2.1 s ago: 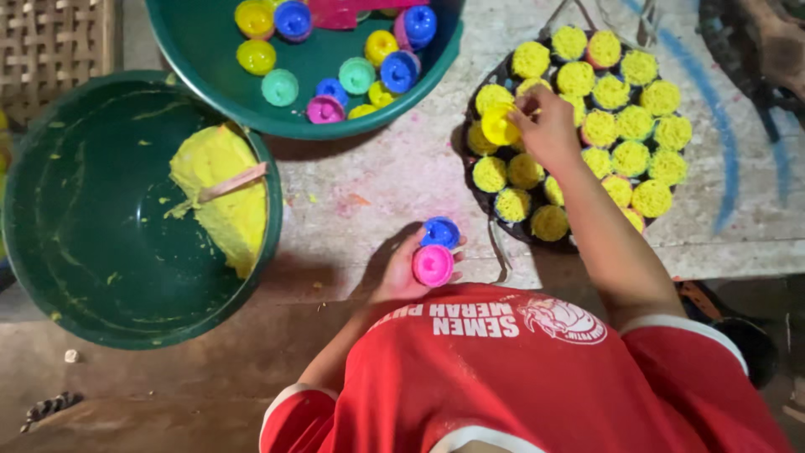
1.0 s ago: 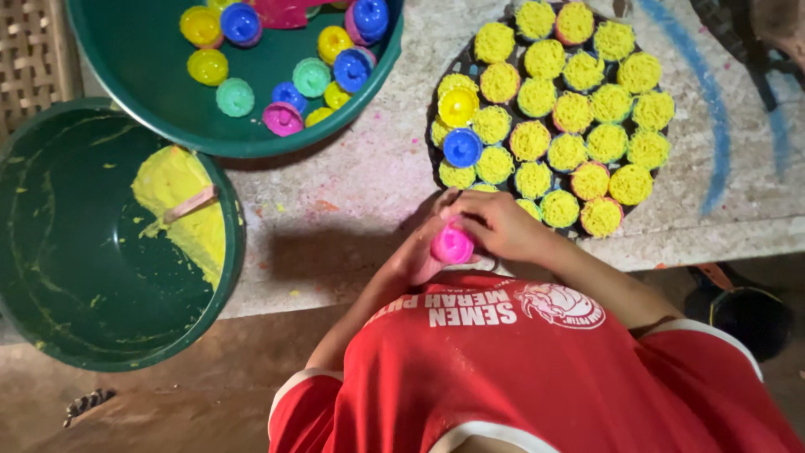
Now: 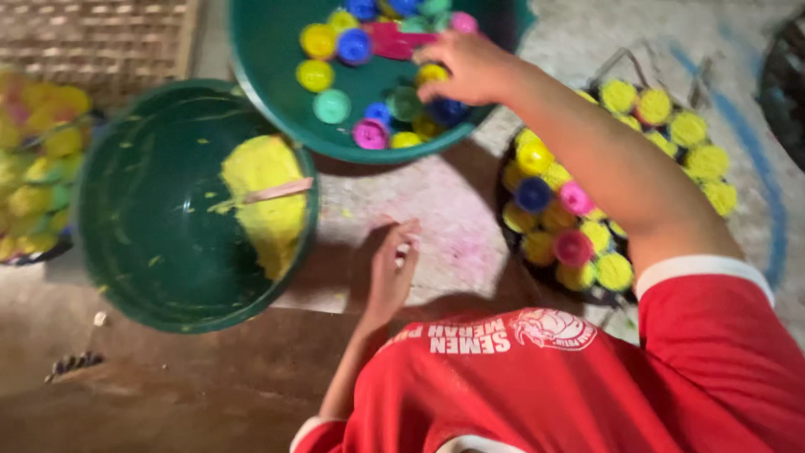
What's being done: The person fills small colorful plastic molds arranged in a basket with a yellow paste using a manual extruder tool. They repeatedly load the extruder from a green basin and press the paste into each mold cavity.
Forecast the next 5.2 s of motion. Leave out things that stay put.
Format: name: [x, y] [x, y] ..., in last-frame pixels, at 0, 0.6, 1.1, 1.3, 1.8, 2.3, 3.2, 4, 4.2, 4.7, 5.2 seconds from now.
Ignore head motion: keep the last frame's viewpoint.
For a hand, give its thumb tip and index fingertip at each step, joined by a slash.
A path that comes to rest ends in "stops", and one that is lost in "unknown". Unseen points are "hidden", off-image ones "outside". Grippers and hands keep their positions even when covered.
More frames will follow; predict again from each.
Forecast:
pink plastic mold: [572, 248] [572, 248] [572, 248] [572, 248] [572, 248] [572, 248] [572, 248] [572, 248] [570, 226] [582, 227] [565, 242]
yellow plastic mold: hidden hidden [467, 245] [472, 278] [574, 148] stops
blue plastic mold: hidden hidden [497, 272] [486, 307] [496, 257] [540, 226] [540, 226] [545, 206] [551, 201] [549, 210] [534, 221]
mint green plastic mold: hidden hidden hidden hidden hidden [524, 150] [640, 99] [634, 96] stops
left hand: [415, 246]/[416, 230] [420, 254]/[419, 232] [436, 217]/[484, 222] [451, 234]/[488, 245] [484, 235]/[511, 224] [518, 131]/[532, 137] [558, 107]/[550, 66] [539, 230]/[555, 216] [551, 208]/[564, 196] [545, 215]/[553, 206] [422, 120]/[424, 79]
right hand: [421, 100]/[416, 62] [449, 147]/[430, 124] [465, 269]/[451, 229] [482, 301]/[464, 267] [582, 139]/[595, 124] [578, 134]/[576, 137] [657, 95]/[651, 95] [599, 229]/[607, 223] [585, 223]/[599, 218] [589, 220]/[600, 208] [446, 101]/[431, 69]

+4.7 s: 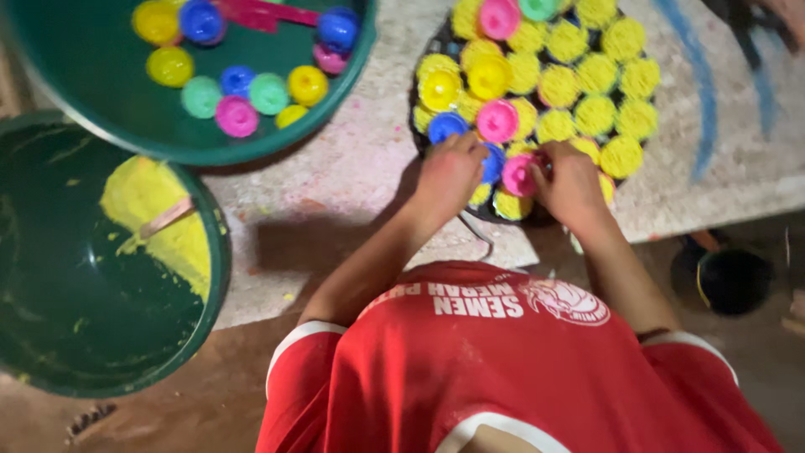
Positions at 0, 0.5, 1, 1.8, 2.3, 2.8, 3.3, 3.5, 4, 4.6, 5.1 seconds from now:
pink plastic mold: [522, 174] [504, 192] stops
blue plastic mold: [488, 162] [467, 177] stops
blue plastic mold: [337, 29] [333, 32] [328, 34] [543, 90] [534, 94] [520, 101] stops
pink plastic mold: hidden hidden hidden hidden [316, 20] [555, 35] [581, 15] [575, 14] [552, 12] stops
mint green plastic mold: hidden hidden hidden hidden hidden hidden hidden hidden hidden outside [500, 138]
yellow plastic mold: hidden hidden hidden hidden hidden hidden hidden hidden hidden outside [504, 188]
yellow plastic mold: hidden hidden hidden hidden hidden hidden hidden hidden hidden [277, 44] [475, 241]
pink plastic mold: hidden hidden hidden hidden hidden hidden hidden hidden hidden outside [460, 191]
left hand: [483, 170]/[488, 159] [325, 110]/[313, 62] [338, 130]/[325, 88] [319, 119]/[318, 113] outside outside outside [255, 21]/outside [245, 57]/[218, 4] [251, 24]/outside [438, 169]/[486, 188]
right hand: [528, 163]/[535, 147] [342, 81]/[314, 50] [343, 73]/[317, 27] [543, 97]/[547, 66] [490, 97]/[489, 53] [554, 24]/[553, 14] [595, 9]/[597, 2] outside [331, 58]/outside [352, 31]/outside [504, 227]/[516, 156]

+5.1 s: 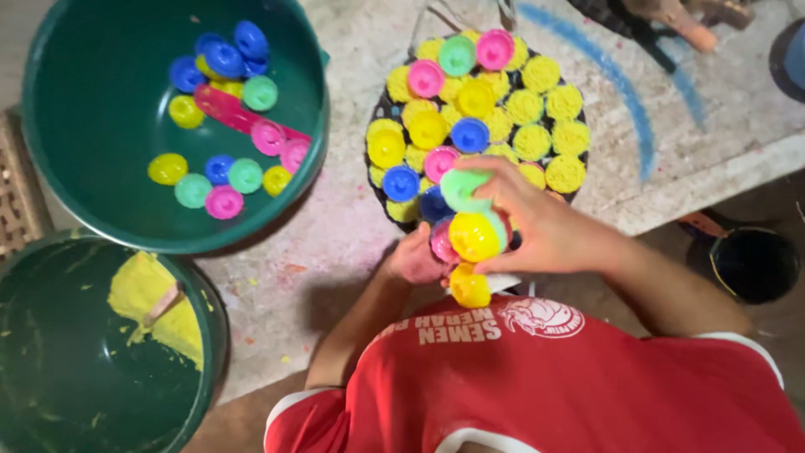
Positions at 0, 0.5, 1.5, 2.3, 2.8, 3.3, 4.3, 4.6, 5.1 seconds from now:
mint green plastic mold: [464, 189] [492, 194] [501, 177] stops
mint green plastic mold: hidden hidden [472, 296] [504, 123] [494, 101] [533, 116] stops
pink plastic mold: hidden [470, 298] [464, 275] [485, 153] [493, 133] stops
pink plastic mold: hidden hidden hidden [493, 137] [496, 114] [499, 89] stops
yellow plastic mold: [475, 235] [461, 270] [442, 314] [442, 311] [443, 305] [445, 294] [552, 154] stops
yellow plastic mold: [469, 287] [430, 309] [428, 320] [423, 322] [422, 317] [418, 312] [455, 296] [456, 298] [472, 288]
pink plastic mold: [444, 242] [438, 267] [432, 265] [440, 260] [435, 261] [424, 265] [471, 252] [489, 250] [516, 247]
blue plastic mold: hidden hidden hidden hidden hidden hidden [465, 243] [517, 269] [510, 248]
left hand: [418, 225]/[469, 234] [436, 286]/[478, 284] [427, 279]/[437, 255] [429, 284]/[444, 248] [433, 279]/[466, 267] [423, 282]/[440, 250] [489, 276]/[501, 261] [491, 277]/[513, 269] [499, 262]/[520, 239]
right hand: [485, 272]/[478, 205] [513, 216]/[512, 212] [482, 290]/[448, 262] [504, 129]/[492, 124] [501, 99]/[513, 100] [547, 132]/[547, 126] [514, 256]/[489, 223] [528, 272]/[513, 243] [524, 240]/[515, 221]

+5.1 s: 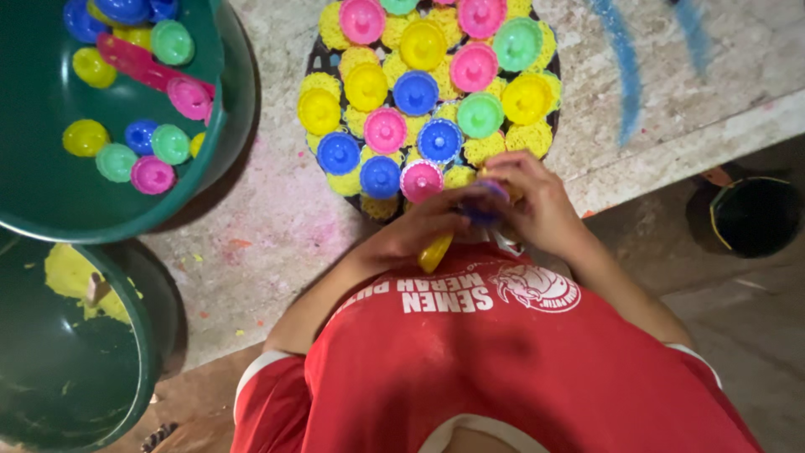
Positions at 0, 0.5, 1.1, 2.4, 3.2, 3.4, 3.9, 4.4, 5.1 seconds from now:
wooden hand extruder: outside outside outside [437, 96] [360, 181] [352, 190] [352, 180] [359, 172] [366, 139]
yellow plastic mold: [435, 252] [399, 240] [227, 194] hidden hidden hidden hidden hidden hidden
pink plastic mold: [493, 193] [478, 172] [486, 148] stops
blue plastic mold: [479, 205] [486, 170] [529, 116] [451, 182] stops
left hand: [464, 224]/[489, 195] [413, 202]/[429, 174] [162, 177]/[159, 151] [233, 173]/[274, 115] [228, 185]/[258, 184] [212, 194]/[247, 192] [218, 174]/[249, 178] [219, 162]/[251, 167] [363, 222]/[332, 183]
right hand: [493, 197]/[484, 176] [499, 157]/[496, 148] [545, 108]/[554, 94] [519, 99]/[495, 136] [406, 164]/[454, 162] [398, 181]/[439, 182] [395, 167]/[441, 170] [401, 150]/[450, 162] [409, 146]/[426, 145]

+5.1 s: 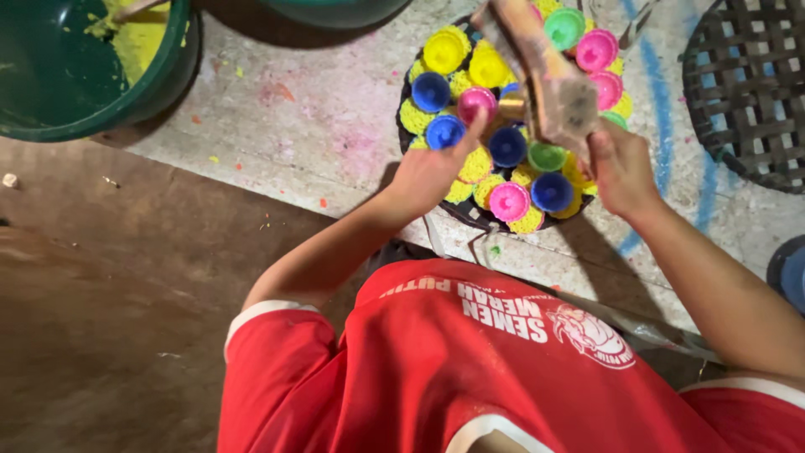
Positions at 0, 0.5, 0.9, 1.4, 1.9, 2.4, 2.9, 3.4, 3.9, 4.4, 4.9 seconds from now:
wooden hand extruder: [562, 101] [449, 245] outside [83, 449] outside outside outside [27, 195] [39, 190] outside outside
wooden paste spatula: [132, 10] [132, 10] [132, 10] [132, 10] [203, 60] [243, 70] [246, 105] [262, 43] [289, 94] [300, 32] [297, 71]
left hand: [452, 164]/[477, 111] [427, 242]/[422, 223] [288, 433]/[326, 370] [93, 437]/[125, 403] outside outside outside [136, 191]/[60, 141] [108, 192]/[31, 133] [95, 183]/[28, 126] [98, 204]/[11, 145]
right hand: [597, 132]/[576, 148] [491, 276]/[508, 201] outside/[384, 402] [244, 249]/[219, 245] [147, 98]/[119, 76] [172, 109]/[150, 96] [166, 135]/[158, 140] [119, 162]/[115, 148] [71, 215]/[43, 193] [104, 184]/[75, 168] [97, 210]/[64, 190]

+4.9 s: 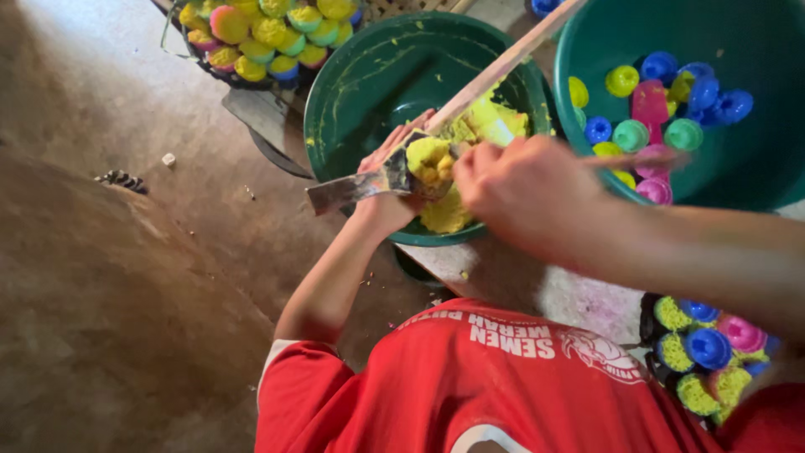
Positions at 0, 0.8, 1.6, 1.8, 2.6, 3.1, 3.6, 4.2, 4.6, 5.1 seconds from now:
wooden hand extruder: [415, 161] [411, 142] [401, 102] [361, 74] [668, 330] outside outside outside outside outside
wooden paste spatula: [572, 161] [582, 158] [463, 166] [474, 170] [506, 108] [506, 108] [506, 108] hidden hidden hidden
left hand: [435, 186]/[431, 134] [433, 157]/[413, 96] [420, 109]/[365, 57] [386, 78]/[352, 46] [614, 317]/[639, 276] outside outside outside outside outside
right hand: [495, 184]/[487, 165] [508, 170]/[496, 146] [492, 190]/[484, 161] [508, 192]/[490, 170] [747, 386]/[754, 360] outside outside outside outside outside

